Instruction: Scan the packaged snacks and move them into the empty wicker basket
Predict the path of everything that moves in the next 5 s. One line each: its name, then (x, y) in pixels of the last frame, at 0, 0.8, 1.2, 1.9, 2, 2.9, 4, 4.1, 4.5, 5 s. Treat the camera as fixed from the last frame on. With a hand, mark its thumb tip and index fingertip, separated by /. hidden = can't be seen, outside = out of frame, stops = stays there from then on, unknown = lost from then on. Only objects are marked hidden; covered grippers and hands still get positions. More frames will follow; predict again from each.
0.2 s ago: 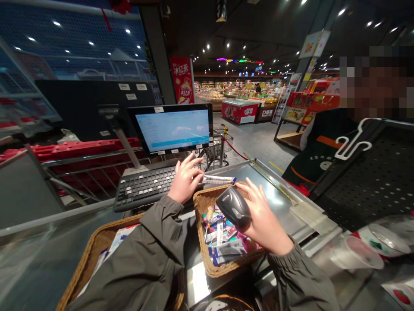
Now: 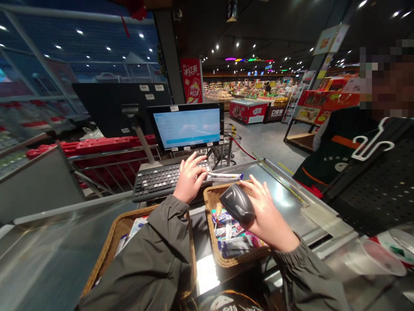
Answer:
black handheld barcode scanner: (237, 204) (211, 219) (200, 220) (179, 226) (180, 225) (252, 205) (263, 190) (264, 190) (262, 189) (254, 190)
white and purple snack stick packet: (224, 176) (198, 185) (182, 196) (152, 240) (155, 253) hidden hidden hidden hidden hidden
white and purple snack stick packet: hidden hidden hidden hidden hidden hidden hidden hidden (230, 216) (239, 172)
left hand: (205, 173)/(207, 178) (174, 186)/(179, 189) (158, 196)/(163, 200) (136, 238)/(139, 242) (136, 247)/(138, 249) (214, 220)/(218, 216) (232, 211)/(239, 209) (233, 209)/(238, 209) (229, 203)/(230, 203) (223, 169)/(223, 174)
right hand: (241, 213)/(235, 195) (215, 231)/(208, 210) (204, 234)/(198, 216) (184, 241)/(178, 221) (184, 241)/(178, 220) (252, 217)/(250, 197) (262, 200)/(261, 185) (262, 200)/(261, 185) (261, 199)/(260, 185) (255, 200)/(253, 185)

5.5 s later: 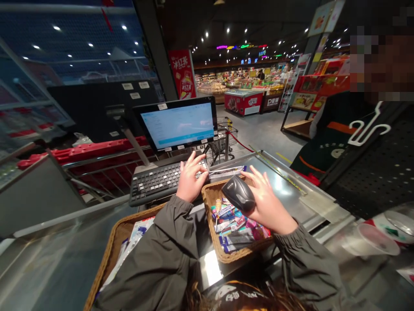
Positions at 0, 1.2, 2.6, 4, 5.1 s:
black handheld barcode scanner: (239, 194) (201, 218) (191, 228) (272, 184) (268, 187)
white and purple snack stick packet: (227, 171) (168, 197) (144, 272) hidden hidden
blue snack stick packet: hidden hidden hidden (247, 204) (229, 177)
left hand: (206, 172)/(206, 177) (144, 203)/(146, 209) (142, 245)/(147, 233) (248, 208)/(244, 202) (220, 181)/(221, 181)
right hand: (241, 203)/(236, 187) (206, 232)/(198, 212) (197, 242)/(189, 220) (271, 192)/(269, 180) (269, 196)/(265, 183)

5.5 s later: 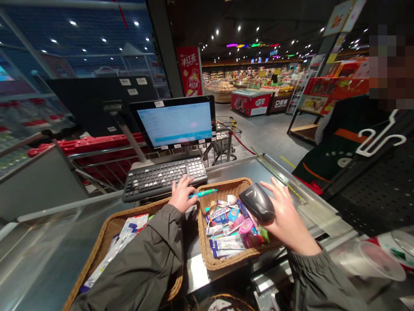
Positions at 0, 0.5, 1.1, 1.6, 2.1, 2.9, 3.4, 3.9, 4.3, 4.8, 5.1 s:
black handheld barcode scanner: (257, 203) (236, 209) (218, 217) (201, 225) (181, 229) (146, 241) (170, 227) (238, 207) (247, 198) (244, 193) (250, 193)
blue snack stick packet: (204, 193) (204, 179) (196, 176) (178, 180) (156, 187) (124, 228) (123, 224) stops
left hand: (196, 196)/(196, 196) (188, 185)/(190, 186) (180, 181)/(182, 184) (160, 186)/(164, 188) (138, 195)/(143, 197) (110, 235)/(115, 233) (110, 217)/(116, 205) (203, 210)/(200, 205) (218, 207)/(218, 207) (220, 215)/(219, 210) (219, 205)/(218, 202)
right hand: (258, 213)/(255, 196) (240, 218)/(233, 200) (221, 227)/(217, 209) (206, 234)/(198, 214) (188, 242)/(179, 221) (153, 255)/(144, 235) (175, 242)/(169, 220) (238, 220)/(238, 199) (248, 209)/(247, 193) (246, 203)/(242, 187) (251, 204)/(248, 189)

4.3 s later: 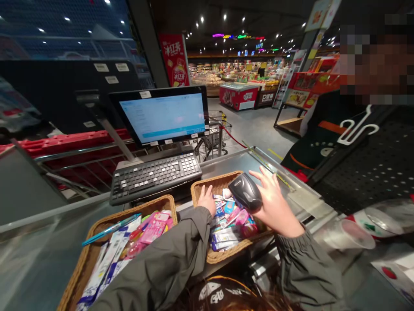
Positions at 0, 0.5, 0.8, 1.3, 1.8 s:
black handheld barcode scanner: (245, 192) (241, 187) (247, 187) (246, 193) (240, 201)
left hand: (214, 203)/(214, 202) (217, 210)/(215, 205) (215, 201)/(213, 198) (195, 184)/(194, 189) (192, 187)/(191, 192)
right hand: (246, 202)/(244, 186) (244, 196)/(239, 181) (249, 197)/(245, 182) (249, 202)/(243, 187) (246, 209)/(236, 192)

